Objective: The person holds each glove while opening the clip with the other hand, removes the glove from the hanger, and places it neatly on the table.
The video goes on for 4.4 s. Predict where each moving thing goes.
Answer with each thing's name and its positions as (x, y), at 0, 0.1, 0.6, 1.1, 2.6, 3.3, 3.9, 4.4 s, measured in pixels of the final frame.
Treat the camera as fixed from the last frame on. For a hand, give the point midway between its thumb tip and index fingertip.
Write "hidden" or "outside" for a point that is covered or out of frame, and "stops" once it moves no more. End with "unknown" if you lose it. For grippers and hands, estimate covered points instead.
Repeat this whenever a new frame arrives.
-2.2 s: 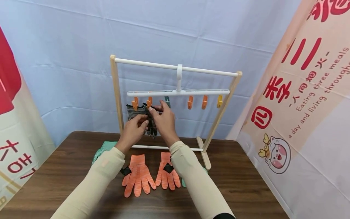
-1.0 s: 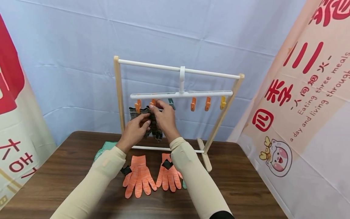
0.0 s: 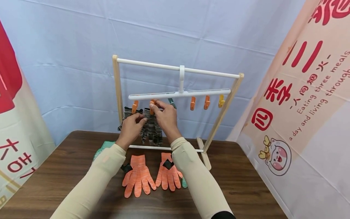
gray striped knit glove: (151, 128) (151, 128) (149, 132) (145, 135) (132, 135) (125, 135) (120, 134) (114, 134)
left hand: (151, 118) (151, 118) (150, 120) (146, 122) (131, 123) (125, 123) (119, 123) (114, 122)

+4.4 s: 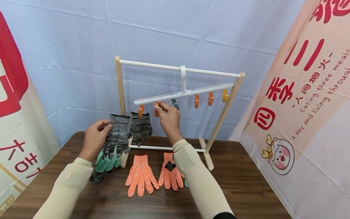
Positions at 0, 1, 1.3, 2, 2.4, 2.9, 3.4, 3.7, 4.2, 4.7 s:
gray striped knit glove: (117, 135) (100, 143) (95, 145) (90, 150) (89, 153) (91, 156) (91, 155) (92, 156) (92, 156) (89, 156)
left hand: (117, 123) (97, 129) (92, 131) (88, 138) (88, 143) (89, 145) (89, 146) (89, 146) (88, 147) (96, 136)

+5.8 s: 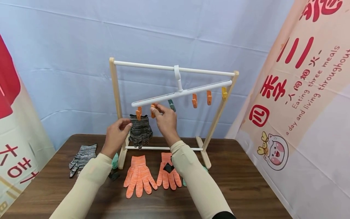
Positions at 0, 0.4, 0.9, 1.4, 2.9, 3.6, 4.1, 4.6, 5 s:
gray striped knit glove: (141, 131) (141, 131) (140, 131) (140, 130) (138, 130) (140, 131) (139, 134) (138, 135) (136, 139)
right hand: (156, 105) (156, 106) (156, 106) (155, 111) (143, 107) (140, 107) (141, 107) (143, 106) (146, 107)

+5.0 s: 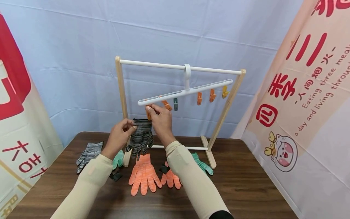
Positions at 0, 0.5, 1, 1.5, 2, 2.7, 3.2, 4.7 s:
gray striped knit glove: (141, 137) (136, 143) (131, 149) (123, 159) (118, 166) (114, 177) (112, 184) (113, 192)
left hand: (141, 126) (136, 131) (130, 136) (123, 144) (119, 151) (115, 160) (114, 168) (115, 163)

